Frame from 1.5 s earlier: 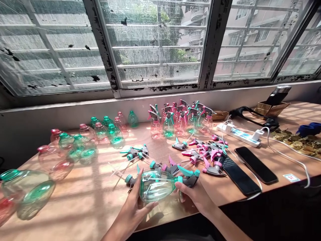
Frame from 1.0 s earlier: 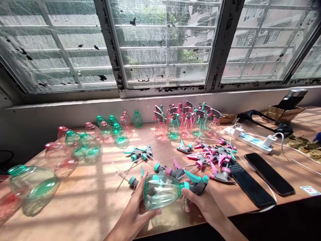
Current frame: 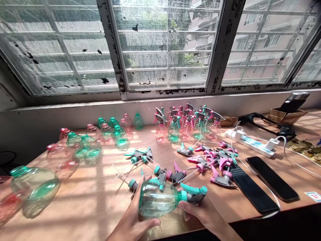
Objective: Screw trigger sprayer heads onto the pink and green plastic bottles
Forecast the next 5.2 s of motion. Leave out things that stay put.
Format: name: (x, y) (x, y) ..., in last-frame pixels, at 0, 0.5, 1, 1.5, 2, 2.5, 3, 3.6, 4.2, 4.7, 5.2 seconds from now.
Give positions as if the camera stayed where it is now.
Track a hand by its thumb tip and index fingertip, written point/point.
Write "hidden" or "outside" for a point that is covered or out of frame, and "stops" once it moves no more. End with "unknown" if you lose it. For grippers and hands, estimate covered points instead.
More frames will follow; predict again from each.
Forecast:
left hand: (156, 217)/(143, 176) (157, 215)/(145, 177) (156, 215)/(144, 177) (155, 213)/(143, 176) (157, 215)/(143, 176) (155, 213)/(142, 176) (157, 215)/(143, 176) (154, 209)/(141, 175) (156, 212)/(144, 175) (154, 207)/(142, 175) (154, 211)/(144, 176)
right hand: (179, 204)/(179, 204) (178, 203)/(183, 210) (179, 202)/(185, 211) (178, 205)/(181, 204) (178, 204)/(184, 212) (178, 204)/(184, 209) (179, 202)/(183, 207) (180, 200)/(184, 207) (181, 198)/(180, 200) (180, 200)/(184, 209) (181, 199)/(181, 204)

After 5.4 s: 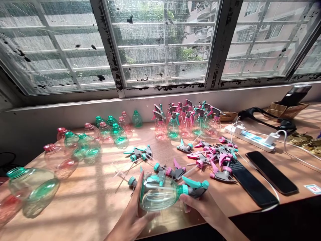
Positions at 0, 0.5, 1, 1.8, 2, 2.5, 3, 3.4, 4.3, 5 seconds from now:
left hand: (155, 208)/(140, 172) (151, 204)/(143, 173) (154, 206)/(143, 173) (153, 209)/(142, 175) (153, 210)/(145, 176) (155, 212)/(143, 175) (154, 209)/(143, 174) (152, 204)/(144, 173) (152, 205)/(141, 174) (155, 208)/(141, 174)
right hand: (180, 196)/(183, 204) (180, 194)/(180, 197) (181, 194)/(180, 197) (181, 191)/(181, 195) (181, 192)/(181, 193) (180, 194)/(179, 197) (180, 195)/(179, 198) (181, 192)/(180, 197) (180, 194)/(180, 199) (180, 195)/(180, 200)

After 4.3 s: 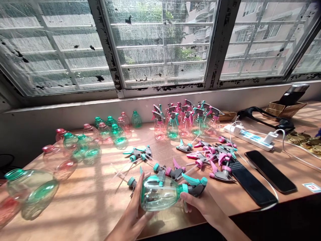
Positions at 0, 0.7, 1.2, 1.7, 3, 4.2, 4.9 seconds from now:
green plastic bottle: (159, 193) (158, 194) (158, 194) (158, 194) (158, 193) (158, 206) (157, 207)
teal and grey trigger sprayer head: (195, 187) (194, 188) (194, 186) (194, 186) (195, 187) (208, 221) (198, 200)
right hand: (180, 194)/(180, 199) (179, 195)/(180, 200) (179, 193)/(180, 195) (180, 194)/(180, 199) (180, 194)/(185, 204) (182, 221)/(183, 204) (182, 211)/(182, 218)

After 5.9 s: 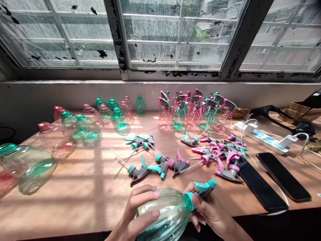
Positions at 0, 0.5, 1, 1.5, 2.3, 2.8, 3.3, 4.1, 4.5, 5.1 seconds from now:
green plastic bottle: (163, 216) (166, 196) (174, 131) (165, 130) stops
teal and grey trigger sprayer head: (203, 191) (202, 180) (178, 114) (166, 113) (164, 111) stops
pink plastic bottle: (6, 174) (6, 174) (6, 174) (6, 174) (6, 174) outside outside (170, 208) (169, 207) (162, 202)
pink and grey trigger sprayer head: (205, 154) (205, 154) (205, 154) (205, 154) (205, 154) (205, 154) (205, 154) (201, 157) (207, 164) (189, 170)
left hand: outside/(158, 213) (159, 228)/(153, 178) (156, 208)/(161, 179) (157, 210)/(164, 183) (19, 162)/outside outside (26, 197)/(32, 193) (177, 229)/(170, 188) (173, 219)/(167, 182) (166, 204)/(161, 178)
right hand: (190, 194)/(186, 200) (196, 185)/(195, 192) (175, 120)/(182, 127) (161, 118)/(170, 123) (205, 169)/(204, 156) (215, 180)/(212, 170) (204, 175)/(203, 161) (207, 167)/(207, 161) (216, 169)/(213, 166) (194, 177)/(192, 162)

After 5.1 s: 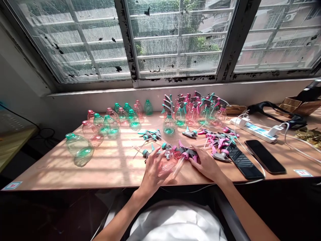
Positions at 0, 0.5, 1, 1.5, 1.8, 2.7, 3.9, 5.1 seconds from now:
pink plastic bottle: (167, 164) (165, 161) (170, 163) (172, 162) (173, 162) (170, 166) stops
pink and grey trigger sprayer head: (188, 153) (219, 146) (210, 150) (195, 163) (197, 162) (195, 167) (195, 165) (196, 164)
left hand: (170, 170)/(166, 152) (169, 167)/(165, 150) (172, 171)/(172, 154) unknown
right hand: (191, 157)/(189, 146) (220, 148)/(224, 139) (207, 153)/(210, 143) (188, 161)/(189, 161) (191, 159)/(189, 156) (187, 167)/(188, 165) stops

